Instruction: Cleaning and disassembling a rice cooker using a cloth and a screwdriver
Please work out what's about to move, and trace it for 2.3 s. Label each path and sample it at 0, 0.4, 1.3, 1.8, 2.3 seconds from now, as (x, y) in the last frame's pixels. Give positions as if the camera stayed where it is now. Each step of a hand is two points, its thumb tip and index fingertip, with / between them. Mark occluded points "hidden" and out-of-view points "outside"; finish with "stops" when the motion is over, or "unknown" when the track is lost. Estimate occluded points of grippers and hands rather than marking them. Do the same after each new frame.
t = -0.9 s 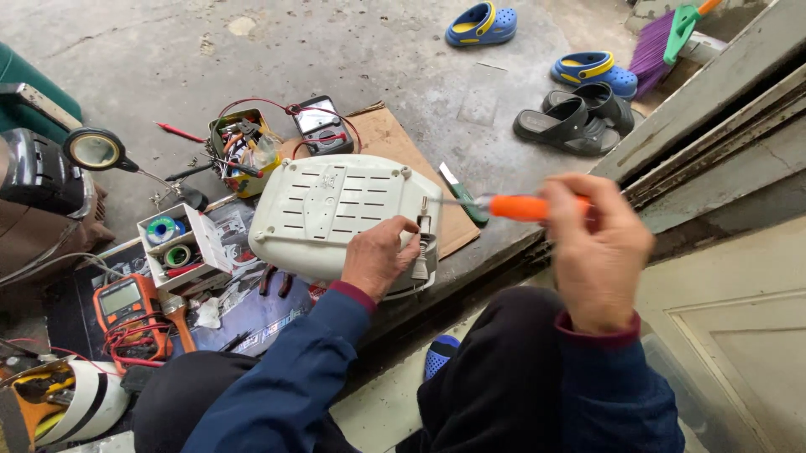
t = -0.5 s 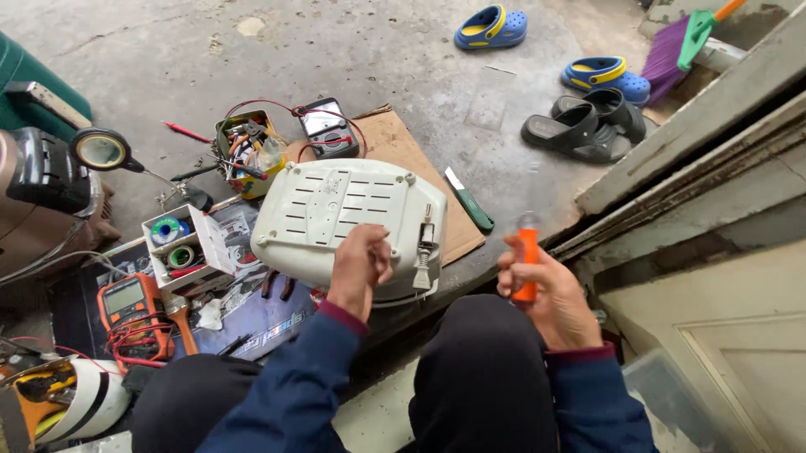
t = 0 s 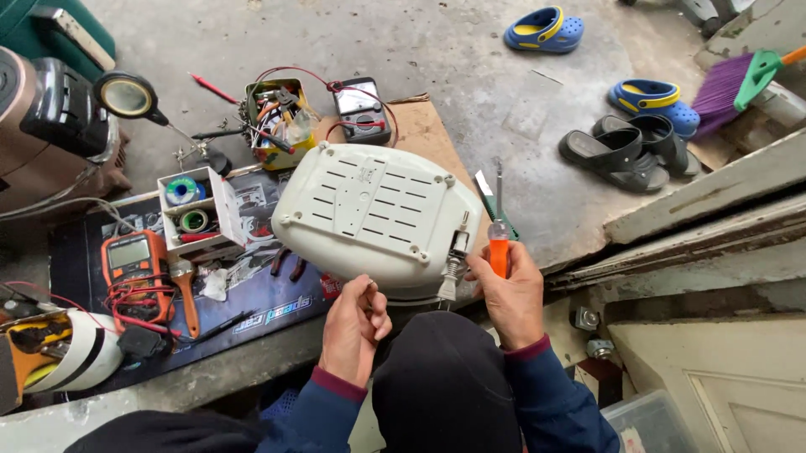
orange-handled screwdriver: (499, 234) (507, 246) (405, 250) (363, 256) (516, 166)
small dark metal clip: hidden (459, 262) (356, 285) hidden hidden
small screw: hidden hidden (362, 308) (295, 305) hidden
left hand: (361, 279)/(374, 287) (377, 278)/(386, 275) (336, 284)/(367, 267) (271, 285)/(287, 274) (329, 120)/(335, 107)
right hand: (471, 260)/(484, 253) (474, 260)/(487, 256) (374, 287)/(383, 272) (340, 294)/(342, 275) (487, 185)/(486, 180)

